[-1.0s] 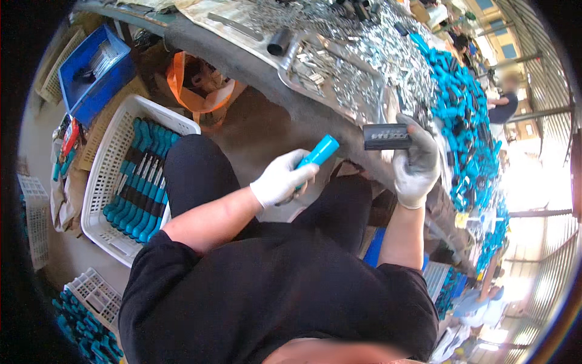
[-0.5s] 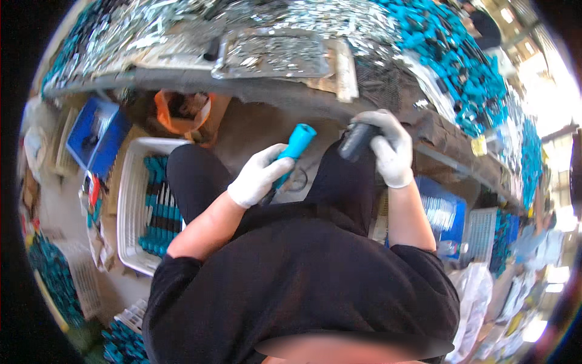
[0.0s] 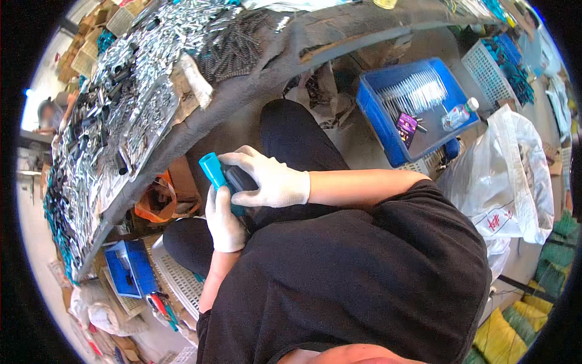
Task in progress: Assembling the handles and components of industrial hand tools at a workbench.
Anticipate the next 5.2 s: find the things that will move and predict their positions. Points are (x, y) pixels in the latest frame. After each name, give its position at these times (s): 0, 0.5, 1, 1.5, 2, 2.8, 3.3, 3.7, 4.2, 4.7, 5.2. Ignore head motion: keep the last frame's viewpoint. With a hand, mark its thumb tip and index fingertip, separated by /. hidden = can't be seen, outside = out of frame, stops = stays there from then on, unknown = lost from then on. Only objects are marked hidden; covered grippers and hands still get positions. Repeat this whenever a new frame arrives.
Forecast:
teal tubular tool body: (219, 179) (242, 195) (252, 193) (264, 191) (249, 172) (229, 148) (232, 147) (234, 147) (236, 146) (235, 141) (233, 137)
black grip sleeve: (240, 179) (265, 166) (280, 183) hidden hidden (229, 152) (232, 151) (234, 150) (236, 149) (241, 157) (232, 142)
left hand: (220, 187)/(228, 178) (246, 203)/(242, 195) (270, 206)/(268, 199) (286, 194)/(273, 179) (267, 172)/(266, 158) (245, 153)/(242, 151) (249, 155)/(245, 156) (252, 153)/(247, 158) (253, 153)/(251, 155) (261, 158)/(255, 146) (249, 140)/(243, 137)
right hand: (239, 198)/(222, 157) (267, 184)/(262, 163) (280, 196)/(278, 183) (270, 169)/(273, 164) (232, 159)/(238, 146) (255, 38)/(255, 34) (255, 33)/(251, 30) (254, 47)/(257, 34) (251, 23)/(249, 19) (231, 136)/(229, 126) outside

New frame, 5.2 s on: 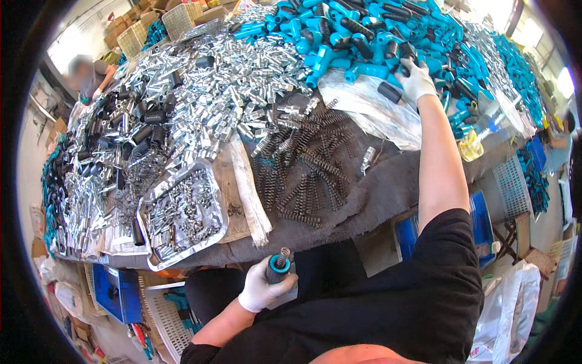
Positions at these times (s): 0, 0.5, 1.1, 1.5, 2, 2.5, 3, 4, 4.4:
teal tubular tool body: (277, 268) (275, 272) (272, 320) hidden hidden hidden hidden hidden hidden
black grip sleeve: (276, 273) (273, 277) (270, 324) (255, 340) (256, 317) (258, 315) (262, 318) (273, 320) (278, 321)
metal coil spring: (283, 258) (282, 258) (277, 308) hidden hidden hidden hidden hidden hidden
teal and black pistol-grip handle: (406, 56) (383, 71) (287, 329) outside (284, 300) (317, 309) (305, 299) (325, 308) (335, 312)
left hand: (295, 279)/(287, 270) (290, 287)/(285, 275) (287, 339)/(281, 330) (268, 347)/(263, 339) (270, 319)/(259, 311) (264, 317)/(258, 309) (272, 321)/(266, 313) (265, 315)/(259, 306) (283, 321)/(278, 309)
right hand: (397, 74)/(402, 61) (415, 90)/(417, 66) (327, 332)/(323, 342) outside/(273, 359) (285, 315)/(269, 295) (314, 321)/(322, 302) (302, 312)/(314, 309) (318, 303)/(298, 289) (307, 294)/(284, 286)

